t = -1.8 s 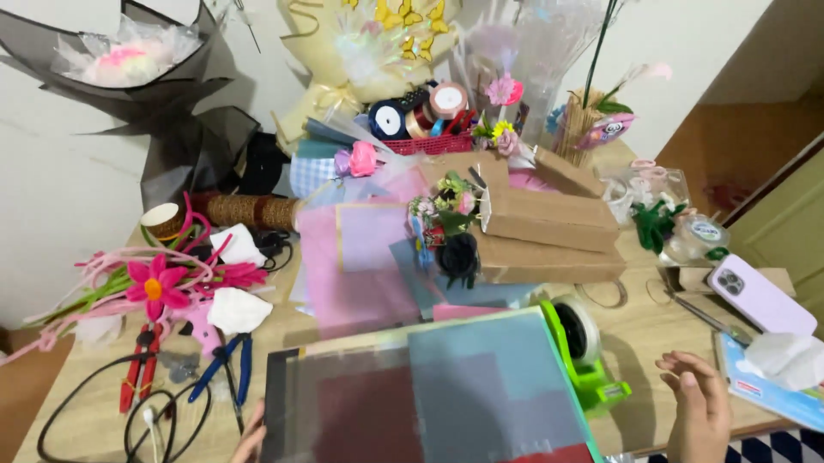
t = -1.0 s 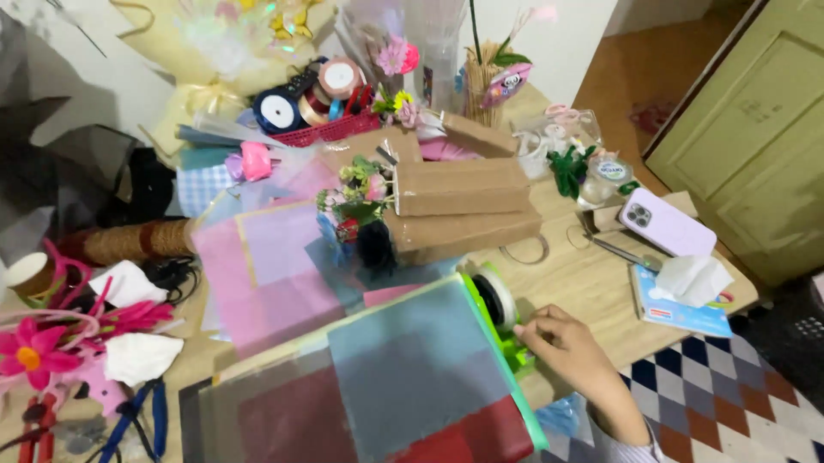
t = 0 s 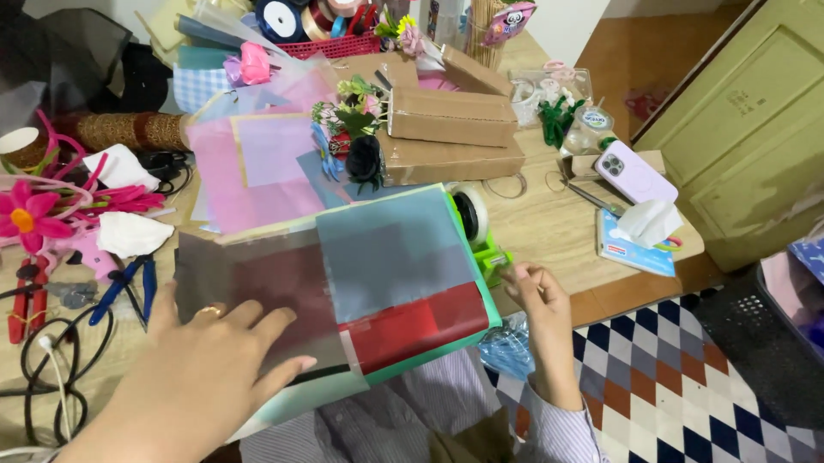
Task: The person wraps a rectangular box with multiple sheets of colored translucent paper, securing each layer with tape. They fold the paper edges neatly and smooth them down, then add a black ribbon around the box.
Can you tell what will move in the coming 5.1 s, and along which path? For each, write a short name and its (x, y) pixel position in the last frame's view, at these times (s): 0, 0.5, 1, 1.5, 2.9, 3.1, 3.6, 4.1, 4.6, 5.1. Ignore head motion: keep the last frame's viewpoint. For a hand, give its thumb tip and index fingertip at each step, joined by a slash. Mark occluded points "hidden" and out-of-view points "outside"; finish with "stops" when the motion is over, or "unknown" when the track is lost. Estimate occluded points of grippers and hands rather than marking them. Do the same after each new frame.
strip of clear tape: (503, 266) (499, 274) (501, 275) (525, 302) (272, 392) (274, 396) (284, 390) stops
left hand: (307, 362)/(282, 319) (255, 396)/(254, 349) (243, 388)/(247, 358) (285, 405)/(268, 366) (274, 396)/(256, 372) (254, 391)/(235, 374) (251, 397)/(232, 392) (255, 404)/(230, 403) (252, 408)/(240, 417) (252, 406)/(219, 404)
right hand: (520, 271)/(523, 299) (505, 279)/(506, 304) (504, 276)/(502, 300) (547, 284)/(546, 304) (281, 443)/(296, 436) (276, 425)/(303, 417) (304, 393)/(300, 394) (304, 395)/(307, 373) (308, 392)/(324, 366) (315, 389)/(328, 363)

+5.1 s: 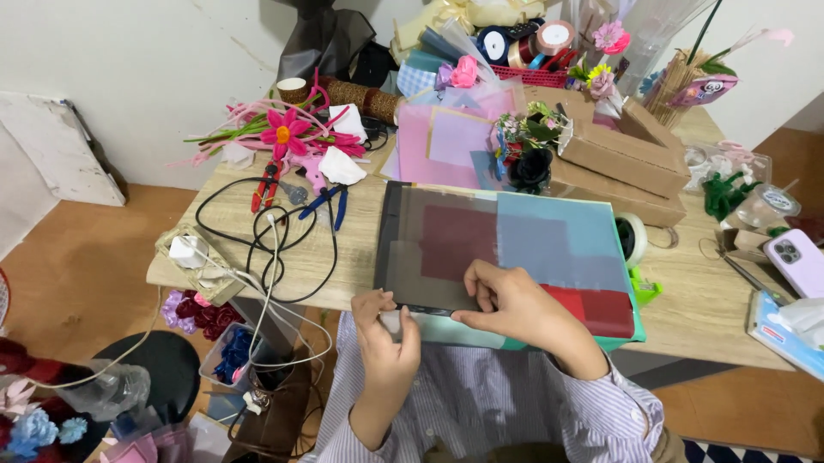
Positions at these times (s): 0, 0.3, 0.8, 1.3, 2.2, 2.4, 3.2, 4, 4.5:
strip of clear tape: hidden hidden hidden hidden hidden hidden (629, 293) (631, 323) (518, 309)
left hand: (402, 313)/(389, 296) (451, 314)/(407, 293) (443, 306)/(404, 289) (400, 305)/(420, 299) (401, 316)/(402, 318) (419, 328)/(419, 329) (384, 333)/(387, 335) (462, 314)/(469, 299) (527, 317)/(521, 308)
right hand: (457, 319)/(476, 301) (467, 322)/(482, 310) (474, 321)/(453, 301) (485, 328)/(473, 319) (643, 267)/(632, 282) (634, 266)/(629, 285) (635, 295)/(627, 310) (639, 326)/(637, 322) (512, 316)/(508, 313)

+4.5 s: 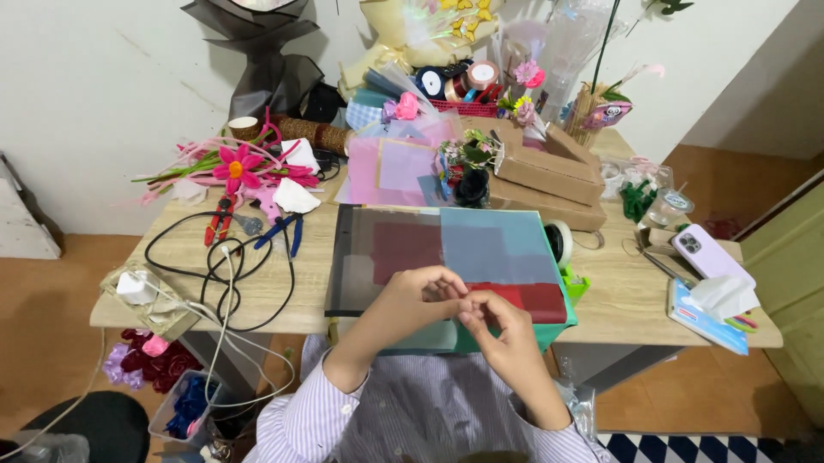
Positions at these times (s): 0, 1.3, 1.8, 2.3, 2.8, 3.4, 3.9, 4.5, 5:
strip of clear tape: (466, 304) (450, 293) (449, 292) (449, 298) (450, 305) stops
left hand: (472, 307)/(467, 301) (446, 286)/(452, 300) (443, 283)/(453, 296) (446, 294)/(452, 295) (441, 300)/(447, 301) (446, 300)/(454, 304) (442, 297)/(452, 305) (442, 293)/(443, 275) (392, 291)/(388, 284)
right hand: (462, 312)/(459, 311) (454, 306)/(444, 290) (449, 301)/(454, 315) (454, 312)/(455, 318) (455, 319)/(457, 323) (459, 312)/(453, 316) (455, 314)/(456, 325) (460, 335)/(453, 306) (451, 329)/(446, 311)

